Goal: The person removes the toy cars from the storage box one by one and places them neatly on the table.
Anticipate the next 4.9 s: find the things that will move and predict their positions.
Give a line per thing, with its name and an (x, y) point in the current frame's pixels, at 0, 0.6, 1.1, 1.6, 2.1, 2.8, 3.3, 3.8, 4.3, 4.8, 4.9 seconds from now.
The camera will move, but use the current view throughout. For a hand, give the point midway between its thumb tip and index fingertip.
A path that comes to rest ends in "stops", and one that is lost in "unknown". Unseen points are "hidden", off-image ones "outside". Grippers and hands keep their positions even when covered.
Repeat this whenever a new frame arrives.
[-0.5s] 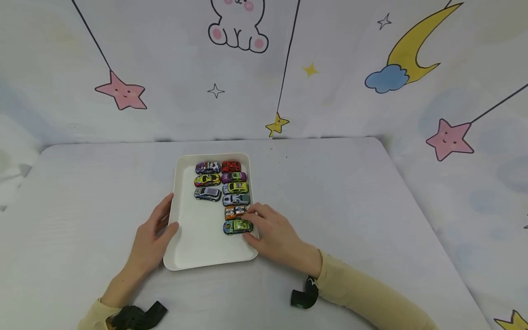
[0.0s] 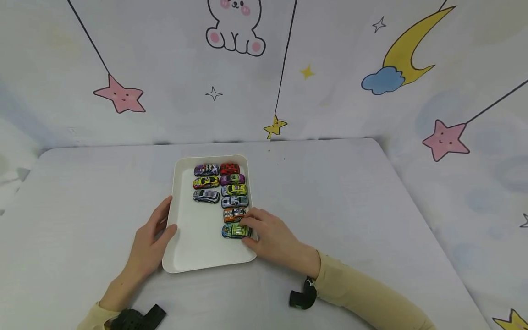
green and blue toy car: (236, 231) (235, 233) (234, 228) (236, 220) (247, 205) (264, 188) (275, 181) (278, 177) stops
right hand: (242, 235) (240, 236) (240, 231) (243, 222) (253, 208) (269, 190) (281, 182) (284, 177) stops

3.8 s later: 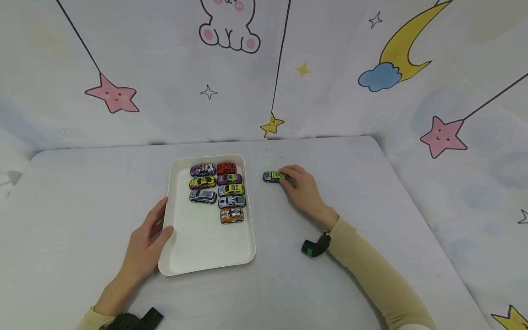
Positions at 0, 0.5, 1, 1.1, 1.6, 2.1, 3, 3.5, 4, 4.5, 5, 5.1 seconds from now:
right hand: (281, 176) (282, 175) (282, 174) (282, 174) (283, 174) (287, 171) (253, 198) (230, 217) (228, 219) (227, 221) stops

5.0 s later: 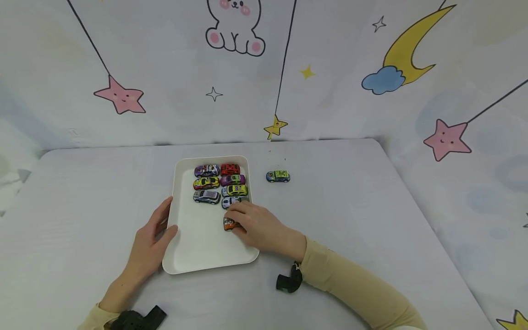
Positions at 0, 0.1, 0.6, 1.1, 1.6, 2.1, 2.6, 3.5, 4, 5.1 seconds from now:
orange and white toy car: (234, 223) (234, 223) (233, 224) (232, 225) (230, 224) (231, 221) (239, 207) (265, 198) (272, 197) (279, 190)
right hand: (230, 224) (230, 224) (229, 226) (227, 226) (226, 227) (227, 223) (236, 209) (264, 199) (271, 198) (282, 191)

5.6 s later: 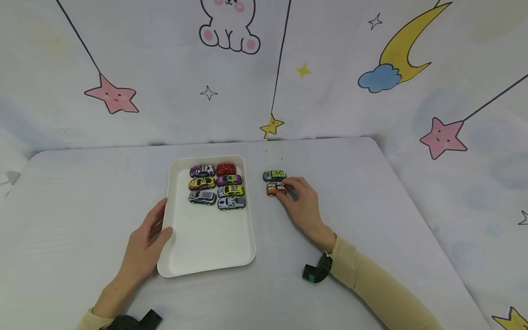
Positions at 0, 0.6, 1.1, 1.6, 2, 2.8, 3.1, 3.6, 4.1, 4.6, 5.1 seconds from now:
right hand: (280, 189) (282, 187) (283, 187) (285, 185) (273, 194) (241, 207) (231, 207) stops

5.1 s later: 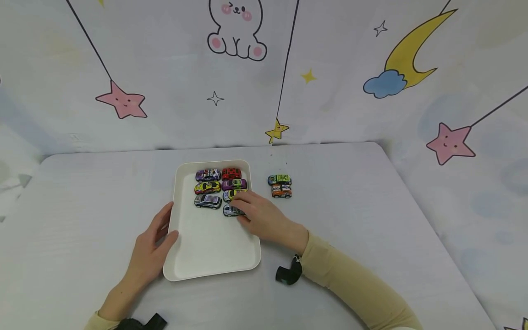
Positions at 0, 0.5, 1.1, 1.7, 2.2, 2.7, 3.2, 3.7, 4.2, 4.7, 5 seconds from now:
silver-blue toy pickup car: (235, 210) (236, 211) (236, 214) (234, 216) (231, 219) (230, 224) (237, 218) (252, 213) (269, 210) (275, 210) (278, 209)
right hand: (234, 212) (235, 213) (234, 216) (232, 217) (230, 222) (229, 228) (237, 223) (252, 217) (271, 214) (276, 212) (278, 210)

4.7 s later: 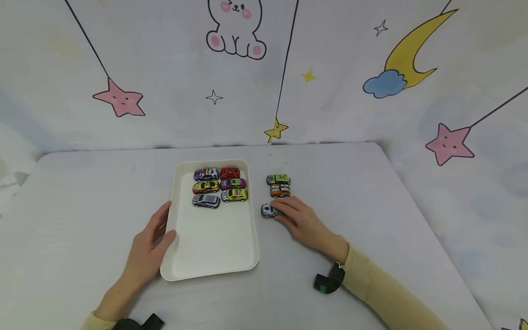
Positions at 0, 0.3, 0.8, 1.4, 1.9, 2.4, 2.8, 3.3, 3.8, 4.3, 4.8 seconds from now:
silver-blue toy pickup car: (273, 210) (276, 209) (278, 206) (280, 203) stops
right hand: (275, 212) (277, 210) (281, 207) (284, 204) (286, 202) (286, 202) (278, 206) (247, 217) (232, 207) (231, 194) (230, 196)

